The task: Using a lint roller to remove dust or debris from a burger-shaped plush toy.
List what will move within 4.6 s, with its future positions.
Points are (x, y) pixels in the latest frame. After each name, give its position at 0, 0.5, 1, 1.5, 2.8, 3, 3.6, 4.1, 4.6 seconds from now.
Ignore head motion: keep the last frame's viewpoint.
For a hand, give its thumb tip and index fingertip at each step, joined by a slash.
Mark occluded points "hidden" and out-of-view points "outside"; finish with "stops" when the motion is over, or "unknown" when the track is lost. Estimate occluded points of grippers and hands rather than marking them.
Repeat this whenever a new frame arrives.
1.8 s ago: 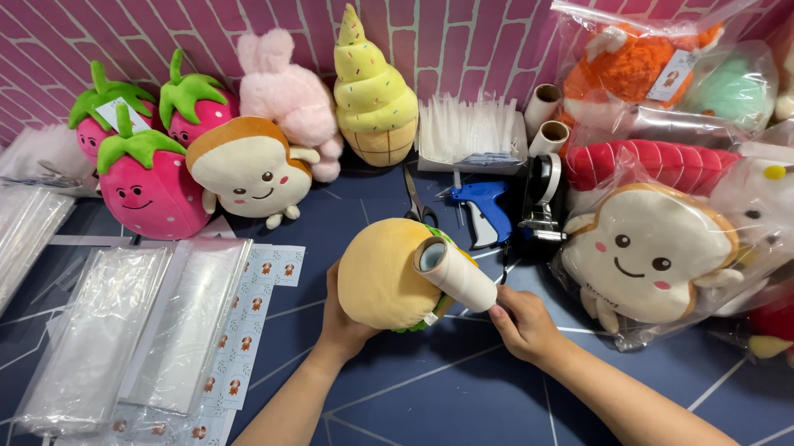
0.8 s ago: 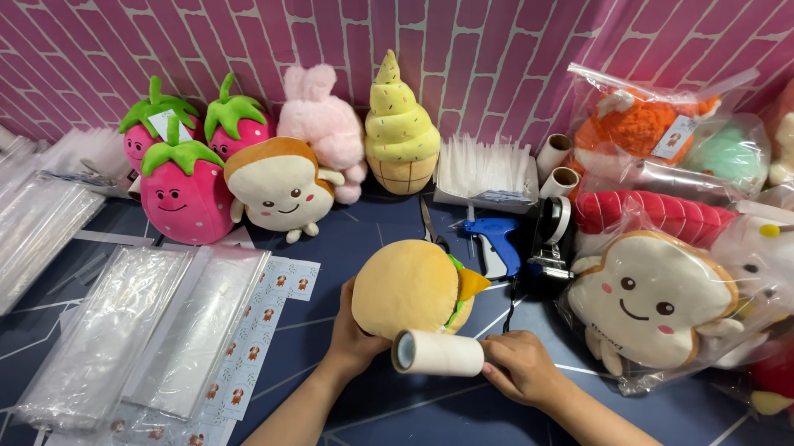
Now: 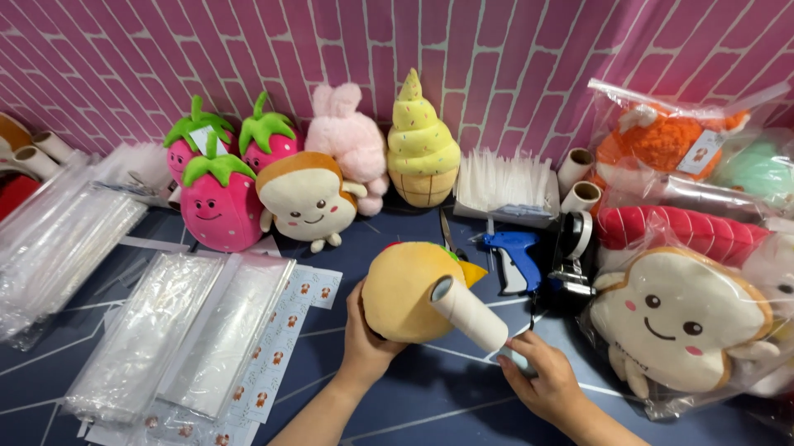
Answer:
burger plush toy: (412, 291) (416, 287) (429, 303) (430, 301) (441, 307) (439, 301) (432, 287) (436, 287) (430, 289)
white lint roller with light blue handle: (478, 322) (456, 335) (484, 301) (434, 364) (511, 294) (500, 286) (479, 309) (441, 357) (474, 323)
left hand: (415, 336)/(366, 280) (418, 330)/(373, 274) (427, 341)/(386, 278) (411, 332)/(382, 281) (439, 364)/(408, 288) (434, 357)/(387, 275) (417, 334)/(388, 275) (406, 326)/(391, 277) (411, 333)/(384, 276)
right hand: (503, 360)/(506, 341) (488, 366)/(483, 351) (502, 345)/(507, 327) (476, 382)/(471, 369) (517, 342)/(538, 318) (512, 335)/(524, 312) (499, 353)/(503, 333) (480, 382)/(474, 369) (501, 363)/(501, 342)

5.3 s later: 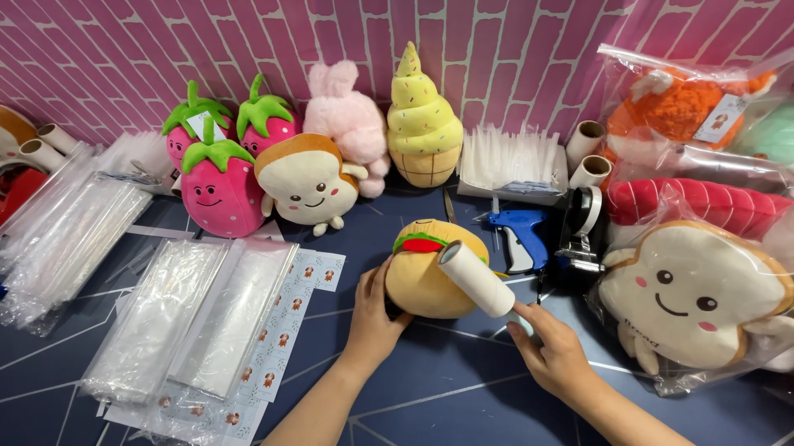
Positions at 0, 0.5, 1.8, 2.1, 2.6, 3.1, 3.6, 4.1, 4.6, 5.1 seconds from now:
white lint roller with light blue handle: (484, 286) (475, 312) (487, 298) (456, 327) (484, 298) (509, 285) (443, 332) (492, 280) (494, 285) (460, 337)
left hand: (415, 311)/(391, 258) (412, 314)/(389, 257) (414, 310)/(389, 255) (418, 312)/(393, 256) (421, 317)/(395, 255) (428, 314)/(393, 255) (420, 317)/(388, 255) (428, 325)/(398, 260) (428, 321)/(401, 263) (419, 314)/(399, 262)
right hand: (513, 327)/(506, 303) (509, 342)/(510, 332) (509, 331)/(523, 340) (490, 352)/(501, 353) (511, 331)/(510, 326) (534, 326)/(542, 301) (486, 358)/(477, 341) (518, 324)/(521, 304) (521, 326)/(523, 306) (494, 358)/(492, 341)

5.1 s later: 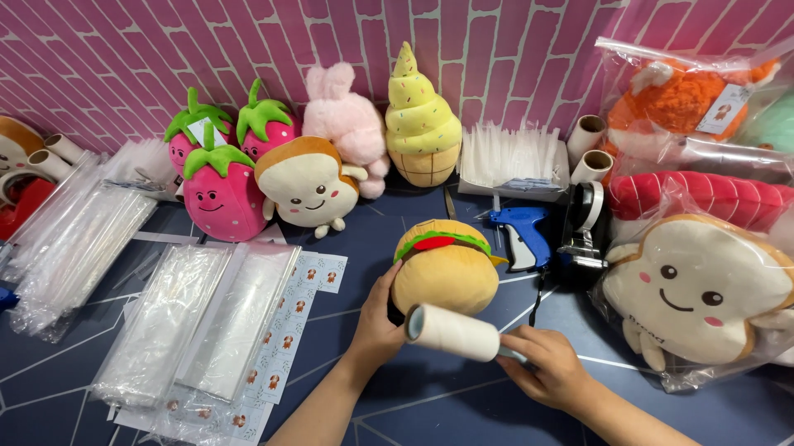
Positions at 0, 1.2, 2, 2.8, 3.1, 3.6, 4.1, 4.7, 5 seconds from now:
burger plush toy: (445, 270) (436, 267) (431, 263) (430, 261) (429, 263) (431, 261) (429, 260) stops
white lint roller with light blue handle: (464, 336) (489, 282) (489, 283) (479, 289) (505, 268) (458, 319) (459, 315) (474, 308) (499, 280)
left hand: (422, 313)/(401, 262) (424, 312)/(391, 255) (418, 298)/(389, 251) (414, 296)/(389, 255) (413, 296)/(387, 254) (412, 298)/(390, 255) (410, 295)/(386, 255) (401, 288)/(385, 253) (400, 286)/(386, 252)
right hand: (499, 357)/(496, 339) (517, 325)/(513, 304) (516, 325)/(512, 307) (511, 328)/(501, 307) (531, 312)/(529, 289) (500, 342)/(490, 326) (502, 338)/(493, 321) (508, 332)/(500, 316) (527, 314)/(522, 298)

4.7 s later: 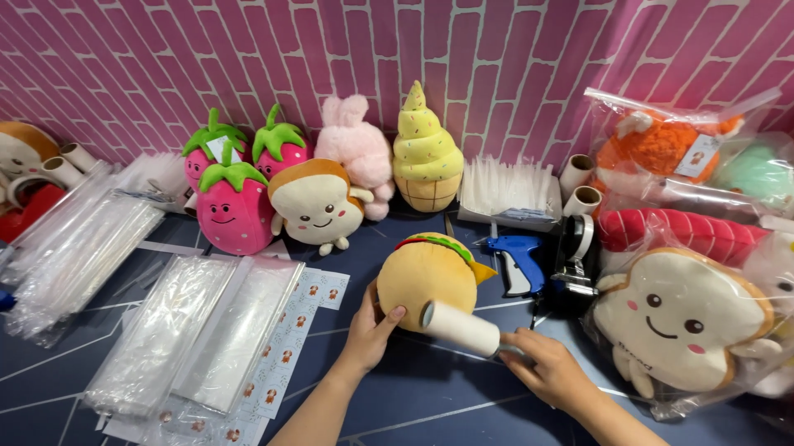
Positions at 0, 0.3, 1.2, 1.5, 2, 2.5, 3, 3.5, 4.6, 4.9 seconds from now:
burger plush toy: (427, 281) (425, 281) (429, 282) (437, 290) (448, 290) (444, 297) (446, 299) (446, 296) stops
white lint roller with light blue handle: (471, 331) (496, 305) (462, 338) (499, 310) (454, 354) (507, 294) (489, 327) (477, 353) (502, 322) (458, 379)
left hand: (402, 307)/(387, 273) (402, 305)/(388, 272) (406, 309)/(391, 275) (418, 322)/(397, 277) (423, 335)/(406, 281) (433, 341)/(403, 275) (431, 342)/(406, 280) (428, 338)/(407, 279) (430, 334)/(402, 285) (424, 328)/(400, 280)
right hand: (504, 355)/(496, 340) (522, 339)/(517, 323) (494, 364)/(491, 351) (525, 344)/(521, 333) (490, 374)/(484, 363) (530, 328)/(526, 329) (521, 355)/(515, 340) (514, 378)/(505, 361) (534, 357)/(525, 344) (502, 400)/(496, 388)

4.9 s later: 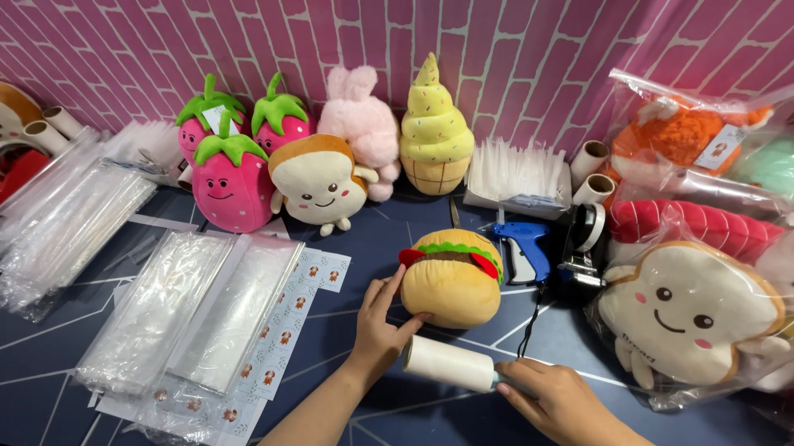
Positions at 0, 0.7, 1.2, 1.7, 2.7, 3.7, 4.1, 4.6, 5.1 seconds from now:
burger plush toy: (450, 279) (450, 276) (439, 284) (436, 281) (434, 279) (424, 275) (424, 276) (422, 265) (442, 278)
white lint roller with light blue handle: (459, 367) (479, 326) (480, 313) (509, 283) (474, 313) (478, 311) (464, 331) (531, 297) (539, 289)
left hand: (427, 315)/(403, 265) (427, 320)/(399, 275) (426, 327)/(403, 275) (422, 321)/(397, 271) (416, 312)/(390, 269) (391, 292)/(382, 267) (389, 291)/(380, 268) (398, 305)/(373, 275) (440, 334)/(441, 323)
right hand: (503, 388)/(497, 377) (515, 365)/(508, 346) (503, 349)/(508, 357) (529, 324)/(524, 326) (497, 347)/(503, 356) (504, 345)/(498, 335) (497, 361)/(493, 341) (542, 332)/(537, 331) (549, 324)/(538, 324)

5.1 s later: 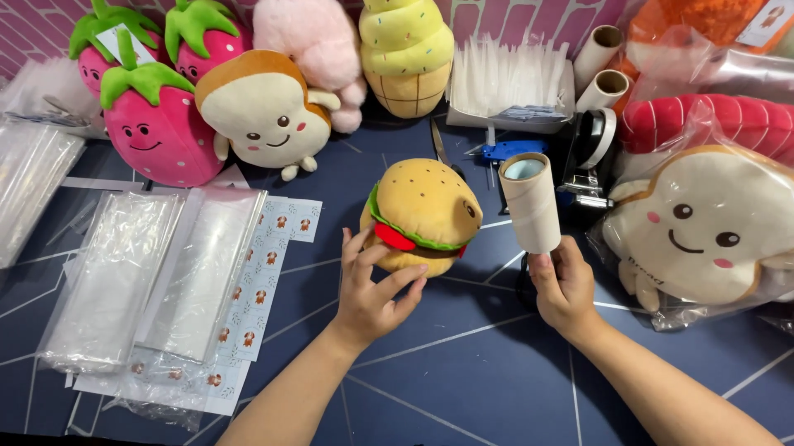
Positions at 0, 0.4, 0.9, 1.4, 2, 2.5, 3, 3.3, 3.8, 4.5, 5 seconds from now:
burger plush toy: (422, 217) (429, 246) (439, 248) (417, 233) (419, 233) (421, 235) (420, 230) (406, 219) (423, 250) (444, 256) (434, 249)
white lint roller with light blue handle: (533, 216) (494, 230) (500, 210) (478, 237) (467, 242) (475, 234) (483, 265) (507, 200) (514, 200) (446, 324) (476, 248)
left hand: (424, 277)/(424, 268) (426, 293)/(370, 218) (435, 319)/(381, 209) (434, 294)/(359, 206) (426, 287)/(364, 205) (431, 290)/(367, 204) (419, 285)/(363, 200) (358, 251)/(343, 199) (402, 287)/(378, 209) (427, 308)/(392, 214) (430, 298)/(400, 212)
right hand: (545, 254)/(532, 254) (515, 261)/(512, 252) (532, 243)/(525, 228) (514, 281)/(510, 267) (510, 286)/(503, 267) (515, 279)/(509, 257) (521, 300)/(518, 280) (533, 250)/(539, 233) (537, 253)/(544, 234) (510, 341)/(491, 326) (520, 286)/(521, 266)

